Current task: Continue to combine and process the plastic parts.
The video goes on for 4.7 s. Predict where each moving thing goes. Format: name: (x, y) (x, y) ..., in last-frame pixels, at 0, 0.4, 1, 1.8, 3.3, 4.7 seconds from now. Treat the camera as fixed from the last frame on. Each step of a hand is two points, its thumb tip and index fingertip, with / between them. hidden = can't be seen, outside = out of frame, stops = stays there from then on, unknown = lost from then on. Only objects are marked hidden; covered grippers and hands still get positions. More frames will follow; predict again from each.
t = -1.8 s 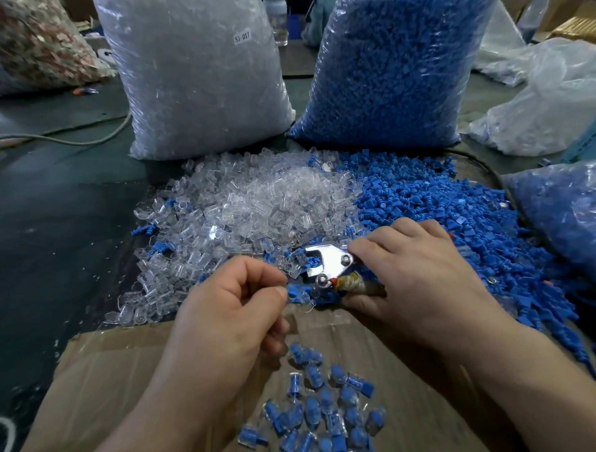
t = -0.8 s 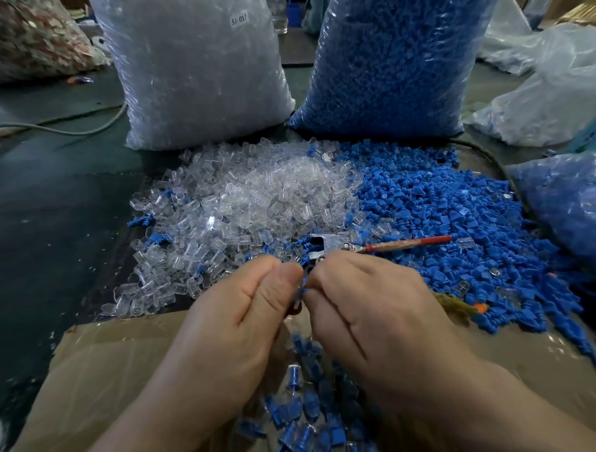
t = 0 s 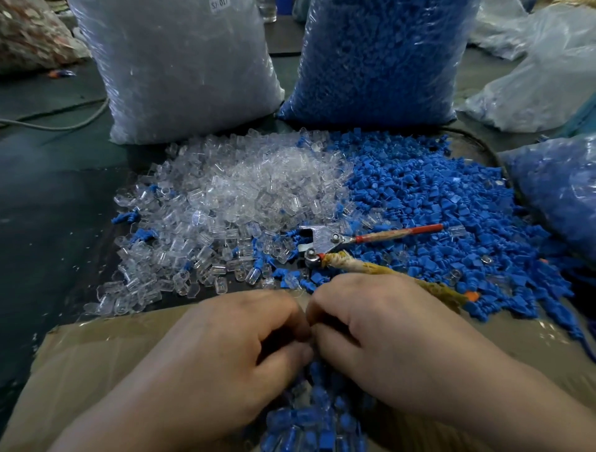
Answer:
small blue and clear plastic part: hidden hidden hidden (275, 281) (294, 277) (276, 268)
left hand: (312, 353)/(306, 332) (270, 292)/(273, 285) (298, 302)/(288, 262) (287, 296)/(284, 268) (305, 289)/(300, 264) (283, 293)/(281, 269)
right hand: (298, 321)/(313, 323) (351, 280)/(359, 286) (328, 327)/(338, 325) (312, 290)/(313, 291) (305, 274)/(292, 260) (347, 290)/(340, 230)

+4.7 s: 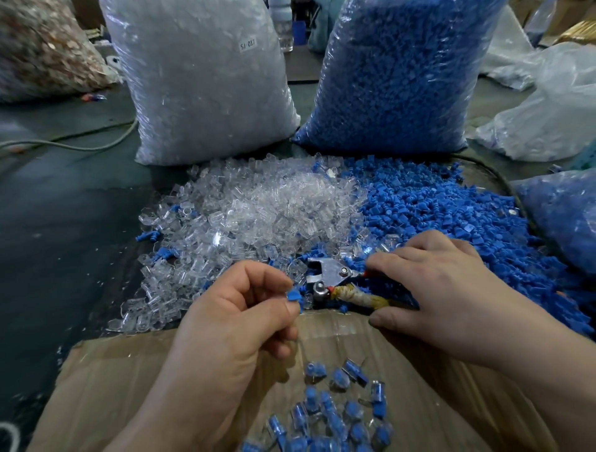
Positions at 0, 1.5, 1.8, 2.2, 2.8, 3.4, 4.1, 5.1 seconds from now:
metal pliers with red and yellow taped handles: (357, 285) (357, 299) (358, 279) (357, 278) (357, 278) (357, 278) (357, 278) (342, 264)
small blue and clear plastic part: (294, 294) (293, 298) (296, 304) (312, 304) (331, 325) hidden hidden hidden
left hand: (300, 319)/(299, 295) (302, 310)/(296, 290) (288, 315)/(302, 306) (314, 311)/(316, 291) (334, 333)/(333, 318) (298, 309)/(290, 308) (285, 315)/(289, 312) (291, 283)/(285, 274)
right hand: (361, 317)/(353, 256) (350, 331)/(348, 296) (351, 306)/(358, 254) (319, 308)/(323, 309) (335, 316)/(349, 340) (315, 333)/(326, 329) (317, 306)/(322, 305) (337, 271)/(333, 256)

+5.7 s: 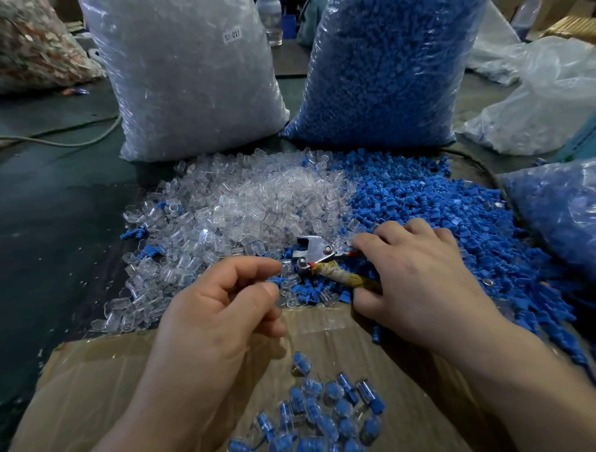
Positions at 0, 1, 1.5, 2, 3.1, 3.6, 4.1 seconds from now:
metal pliers with red and yellow taped handles: (343, 264) (339, 286) (346, 290) (346, 267) stops
small blue and clear plastic part: (275, 281) (272, 278) (277, 282) (269, 288) (310, 303) (299, 339) hidden
left hand: (278, 291)/(285, 271) (263, 305)/(264, 278) (275, 303)/(266, 278) (257, 297)/(264, 290) (315, 314)/(320, 295) (298, 320)/(301, 325) (298, 347)/(308, 359)
right hand: (348, 289)/(349, 246) (349, 325)/(332, 275) (355, 324)/(331, 278) (347, 295)/(349, 248) (319, 303)/(332, 335) (354, 354)/(348, 345) (327, 378)/(327, 362)

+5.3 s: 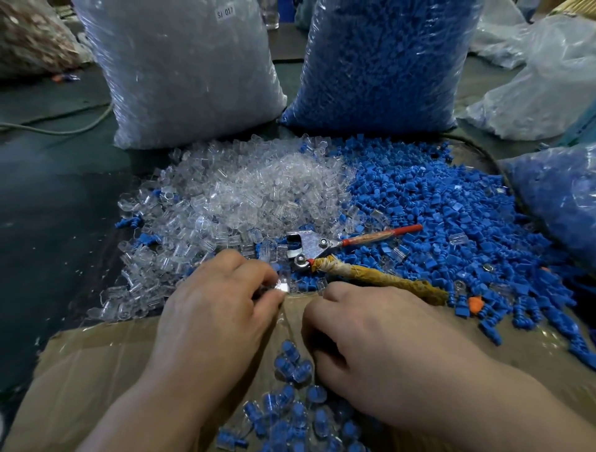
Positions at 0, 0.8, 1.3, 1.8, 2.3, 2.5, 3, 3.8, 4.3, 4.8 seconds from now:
metal pliers with red and yellow taped handles: (341, 256) (341, 256) (341, 256) (341, 256) (341, 256) (340, 256) (346, 238) (339, 272) (341, 271) (336, 256)
small clear plastic cap: (281, 287) (280, 275) (298, 278) (300, 283) (288, 281) (278, 281) (273, 277) (272, 267) (272, 270) (285, 285)
small blue plastic insert: hidden hidden (306, 279) (301, 286) (288, 280) (280, 277) (275, 273) (272, 263) (273, 266) (285, 281)
left hand: (283, 287)/(280, 284) (275, 289)/(286, 273) (295, 299)/(293, 273) (300, 301)/(298, 271) (295, 288)/(286, 265) (280, 289)/(278, 275) (275, 285)/(278, 274) (266, 279)/(266, 262) (270, 275)/(266, 267) (282, 285)/(281, 267)
right hand: (293, 343)/(313, 337) (330, 268)/(315, 267) (309, 278)/(304, 272) (309, 279)/(296, 281) (307, 288)/(286, 251) (341, 283)/(341, 214) (352, 260)/(352, 229) (341, 304)/(329, 253) (339, 297)/(336, 255) (314, 276)/(320, 252)

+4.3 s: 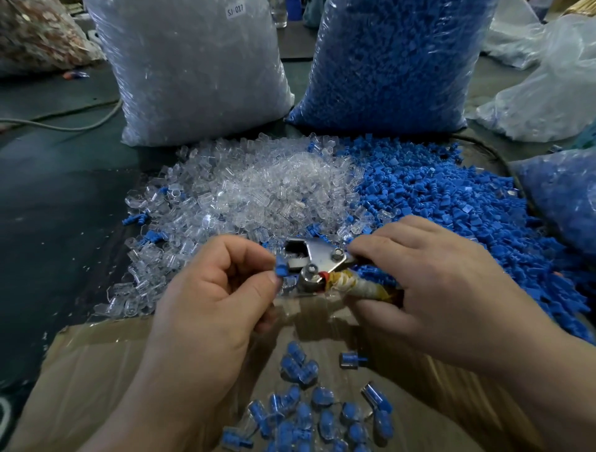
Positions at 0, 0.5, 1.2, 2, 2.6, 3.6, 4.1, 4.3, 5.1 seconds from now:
metal pliers with red and yellow taped handles: (350, 272) (345, 257) (346, 245) stops
small clear plastic cap: (280, 270) (292, 285) hidden hidden hidden hidden hidden hidden hidden
small blue plastic insert: (281, 267) (293, 282) (317, 292) hidden hidden hidden hidden hidden hidden
left hand: (278, 275)/(274, 267) (290, 286)/(289, 267) (316, 302)/(319, 286) (329, 354)/(334, 330) (280, 292)/(280, 266) (271, 273)/(277, 264) (286, 282)/(284, 270) (272, 275)/(275, 264) (285, 281)/(295, 280)
right hand: (348, 299)/(344, 256) (323, 278)/(329, 253) (319, 285)/(324, 306) (315, 332)/(320, 330) (326, 300)/(331, 293) (337, 254)/(315, 256) (308, 300)/(289, 296) (295, 298)/(286, 290) (301, 297)/(310, 296)

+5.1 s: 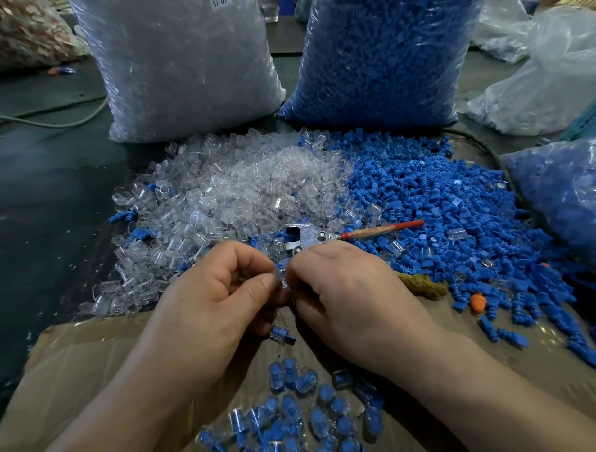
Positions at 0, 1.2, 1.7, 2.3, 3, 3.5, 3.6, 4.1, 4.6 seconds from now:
metal pliers with red and yellow taped handles: (333, 239) (333, 239) (333, 239) (333, 239) (333, 248) (323, 243) (319, 259) (327, 255) (326, 259)
small clear plastic cap: (281, 278) (279, 265) (282, 277) (274, 273) (266, 270) (253, 250) (251, 257) (255, 249) (254, 251)
small blue plastic insert: hidden (285, 276) (284, 278) (276, 271) (267, 264) (253, 243) (250, 252) (253, 241) (252, 245)
left hand: (272, 275)/(281, 274) (270, 280)/(282, 260) (275, 274)/(286, 268) (284, 286)/(291, 265) (266, 285)/(268, 268) (252, 270)/(247, 248) (250, 265)/(245, 246) stops
right hand: (288, 292)/(297, 290) (298, 270)/(279, 264) (293, 273)/(268, 250) (287, 291)/(264, 260) (337, 268)/(348, 222) (328, 270)/(334, 245) (325, 282)/(328, 247) (335, 285)/(332, 241) (330, 293)/(325, 243)

